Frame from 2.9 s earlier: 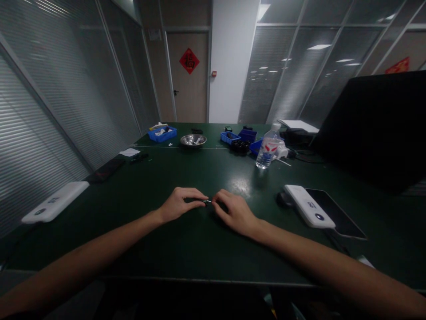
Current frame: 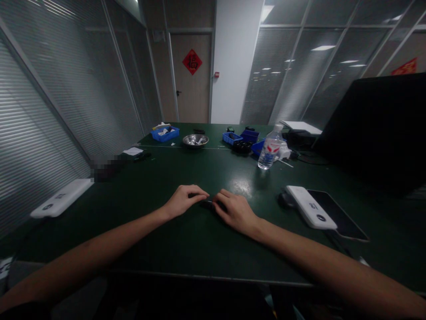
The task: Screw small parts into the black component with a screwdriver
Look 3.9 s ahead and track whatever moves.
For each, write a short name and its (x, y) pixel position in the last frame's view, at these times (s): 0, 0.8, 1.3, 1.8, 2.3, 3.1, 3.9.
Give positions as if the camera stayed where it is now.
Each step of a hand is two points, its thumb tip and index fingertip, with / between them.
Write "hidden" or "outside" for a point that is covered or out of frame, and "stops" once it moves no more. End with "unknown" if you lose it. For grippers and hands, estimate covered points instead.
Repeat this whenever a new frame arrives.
small screwdriver: (214, 203) (217, 200) (221, 193) stops
black plastic component: (206, 204) (206, 204) (193, 196) (195, 194) (177, 181) (138, 171) (138, 172)
left hand: (205, 198)/(209, 197) (195, 187)/(202, 184) (197, 200)/(202, 202) (198, 196)/(203, 198) (177, 185)/(184, 178) (143, 173)/(144, 171) (143, 173)/(146, 172)
right hand: (216, 206)/(214, 205) (218, 201)/(217, 201) (221, 195)/(221, 196) stops

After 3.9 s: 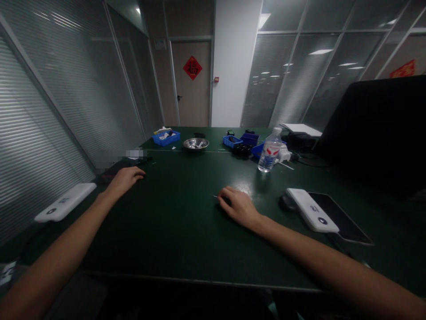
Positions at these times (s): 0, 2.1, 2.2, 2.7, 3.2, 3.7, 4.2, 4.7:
small screwdriver: (221, 197) hidden (217, 229) (223, 209) stops
black plastic component: hidden hidden (149, 174) (204, 206) (203, 206) (208, 211) stops
left hand: (145, 177)/(147, 176) (145, 177)/(146, 177) (152, 177)/(154, 176) (207, 207)/(209, 208) (207, 210)/(212, 206) (208, 213)/(216, 209) (210, 215)/(218, 212) (213, 215)/(218, 209)

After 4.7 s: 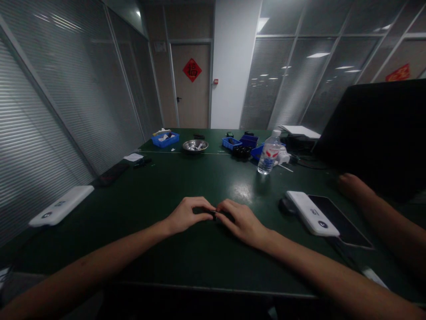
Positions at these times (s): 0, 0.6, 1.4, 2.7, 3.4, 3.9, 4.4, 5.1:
small screwdriver: (220, 214) (221, 212) (224, 216) (227, 208) (226, 209) stops
black plastic component: (208, 213) (211, 215) (212, 216) (206, 214) (172, 187) (137, 177) stops
left hand: (213, 219)/(218, 213) (211, 209)/(217, 210) (203, 212)/(209, 210) (210, 221)/(213, 216) (174, 191)/(178, 186) (143, 179)/(143, 177) (142, 178)/(143, 178) (139, 179)/(141, 176)
right hand: (220, 217)/(217, 215) (221, 215)/(219, 213) (224, 218)/(222, 216) (227, 211)/(226, 209) stops

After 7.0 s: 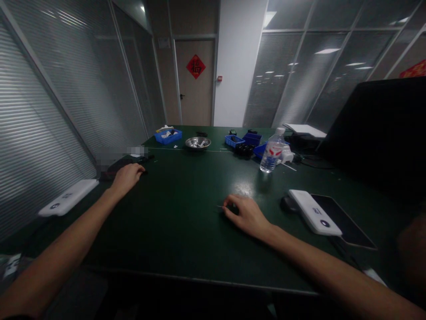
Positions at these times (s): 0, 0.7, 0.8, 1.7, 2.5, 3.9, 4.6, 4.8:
black plastic component: (143, 172) (192, 192) (206, 204) (209, 205) (213, 206) (212, 208) stops
left hand: (143, 174)/(146, 173) (189, 192)/(193, 192) (204, 203)/(208, 204) (214, 210)/(217, 205) (214, 208)/(219, 203) (216, 211)/(220, 204) (215, 216)/(220, 210) (214, 214)/(221, 207)

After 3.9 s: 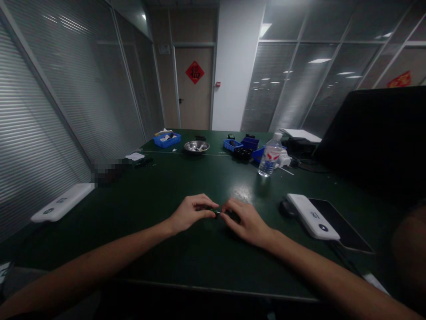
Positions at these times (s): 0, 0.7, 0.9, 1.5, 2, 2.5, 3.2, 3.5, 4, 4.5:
left hand: (215, 216)/(219, 208) (214, 221)/(220, 215) (214, 219)/(221, 212) (212, 213)/(217, 205) (213, 217)/(221, 208) (216, 214)/(222, 208) (214, 211)/(220, 210) (211, 209)/(217, 207) (214, 217)/(218, 213) (210, 215)/(213, 210)

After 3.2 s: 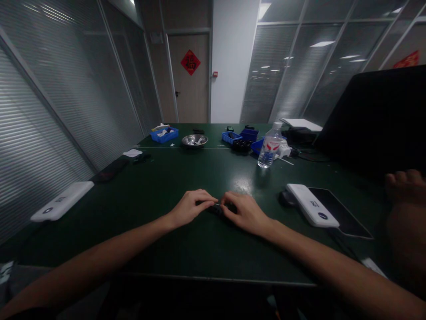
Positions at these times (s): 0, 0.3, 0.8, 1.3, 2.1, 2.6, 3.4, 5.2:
black plastic component: (215, 208) (214, 209) (213, 207) (206, 203) (207, 203) (194, 196) (132, 172) hidden
left hand: (213, 203)/(219, 203) (210, 202)/(216, 200) (212, 210)/(217, 206) (209, 208)/(212, 202) (208, 207)/(216, 200) (193, 197)/(198, 196) (135, 173)/(136, 173) (139, 172)/(140, 172)

